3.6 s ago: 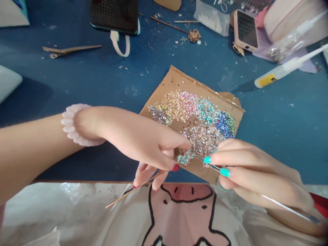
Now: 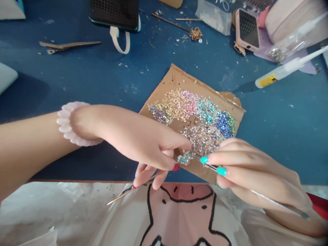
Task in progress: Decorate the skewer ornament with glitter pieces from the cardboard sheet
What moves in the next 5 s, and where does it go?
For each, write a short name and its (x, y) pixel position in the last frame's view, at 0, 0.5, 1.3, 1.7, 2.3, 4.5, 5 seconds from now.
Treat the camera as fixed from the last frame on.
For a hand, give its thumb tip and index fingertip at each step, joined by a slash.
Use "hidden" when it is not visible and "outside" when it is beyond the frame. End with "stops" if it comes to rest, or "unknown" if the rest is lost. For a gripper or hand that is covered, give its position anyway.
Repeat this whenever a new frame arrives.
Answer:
metal tweezers: (253, 190) (255, 187) (248, 154) (250, 154) (250, 158) (249, 192) (252, 189)
left hand: (174, 166)/(180, 175) (174, 165)/(179, 174) (172, 164)/(179, 168) (172, 164)/(180, 168) (174, 163)/(178, 168) (174, 164)/(178, 171) (177, 164)/(181, 171)

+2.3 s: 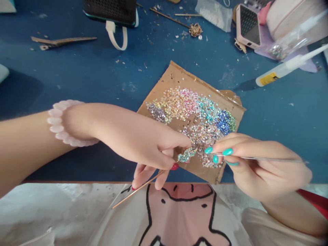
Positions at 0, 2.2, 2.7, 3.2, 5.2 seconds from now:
metal tweezers: (251, 158) (250, 193) (253, 190) (256, 186) hidden
right hand: (219, 157)/(226, 156) (220, 173)/(218, 181) unknown

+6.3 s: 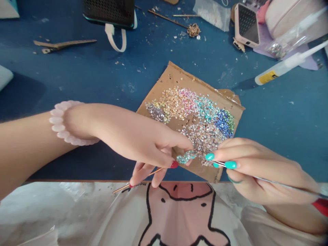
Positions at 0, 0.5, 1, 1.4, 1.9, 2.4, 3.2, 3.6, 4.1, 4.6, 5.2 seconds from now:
metal tweezers: (259, 178) (256, 182) (308, 211) (277, 221) (226, 177) (220, 181) (213, 181) (205, 175) (203, 177) (201, 173) (203, 174)
left hand: (172, 162)/(185, 171) (172, 167)/(189, 175) (178, 169)/(184, 170) (182, 173)/(178, 169) (181, 165)/(177, 168) (181, 168)/(183, 172) (181, 167)/(181, 174) (179, 166)/(179, 174) (182, 167)/(180, 172) (182, 165)/(181, 172) (180, 165)/(184, 173)
right hand: (218, 170)/(218, 174) (217, 170)/(222, 178) (263, 191)/(258, 186) (241, 192)/(271, 219) (215, 171)/(222, 174) (211, 177)/(215, 189) (213, 179)/(212, 186) (209, 180)/(203, 184) (211, 185)/(204, 191) (210, 182)/(200, 189) (213, 184)/(203, 191)

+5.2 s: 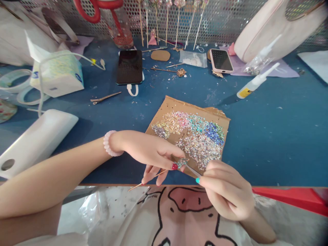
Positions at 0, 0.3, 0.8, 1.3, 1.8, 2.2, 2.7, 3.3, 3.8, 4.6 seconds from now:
metal tweezers: (197, 174) (197, 174) (197, 176) (197, 175) (196, 175) (195, 179) (195, 178) (206, 173) (224, 161) (226, 164)
left hand: (178, 168)/(183, 175) (178, 168)/(182, 175) (176, 168)/(183, 176) (177, 168)/(183, 176) (178, 167)/(180, 175) (176, 170)/(173, 175) (175, 170)/(176, 177) (176, 171)/(176, 178) (176, 169)/(177, 177) (176, 169)/(172, 175)
right hand: (207, 183)/(197, 187) (206, 183)/(196, 187) (205, 184)/(196, 189) (205, 185)/(196, 188) (203, 184)/(194, 188) (203, 191)/(192, 192) (201, 190)/(191, 191) (214, 183)/(199, 184) (212, 169)/(217, 149) (208, 160)/(208, 156)

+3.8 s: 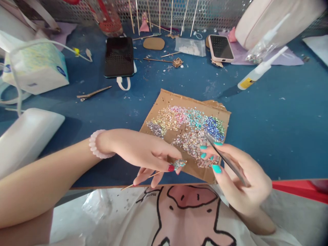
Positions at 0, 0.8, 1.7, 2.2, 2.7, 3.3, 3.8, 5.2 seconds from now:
metal tweezers: (225, 159) (227, 162) (221, 159) (222, 159) (220, 161) (220, 161) (220, 161) (219, 165)
left hand: (174, 169)/(174, 178) (174, 169)/(170, 176) (179, 171)/(165, 169) stops
right hand: (212, 167)/(218, 146) (208, 157)/(208, 154) (204, 156)/(202, 156) (204, 156)/(203, 157) (204, 158)/(203, 159) (202, 158)/(203, 159) (202, 158)/(203, 159) (203, 161)/(201, 163)

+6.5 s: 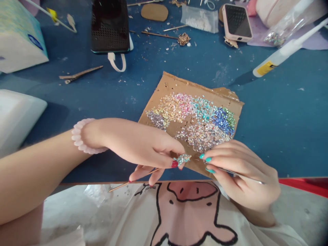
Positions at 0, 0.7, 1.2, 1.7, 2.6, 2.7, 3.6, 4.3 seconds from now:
glitter-topped skewer ornament: (182, 159) (180, 143) (182, 87) (184, 92) (184, 92) (184, 91) (183, 85) (182, 86)
metal tweezers: (230, 172) (228, 170) (227, 170) (227, 170) (228, 172) (229, 172) (237, 159) (235, 155)
left hand: (182, 167)/(169, 171) (179, 152)/(178, 160) (187, 102)/(196, 100) (196, 106)/(196, 106) (195, 106)/(197, 108) (194, 106)/(196, 108) (198, 98)/(201, 101) (184, 97)/(203, 99)
right hand: (209, 164)/(210, 168) (206, 166)/(208, 168) (203, 167)/(210, 168) (204, 167)/(209, 168) (206, 167)/(209, 168) (207, 167)/(209, 169) (215, 152)/(217, 159) (214, 147)/(217, 151)

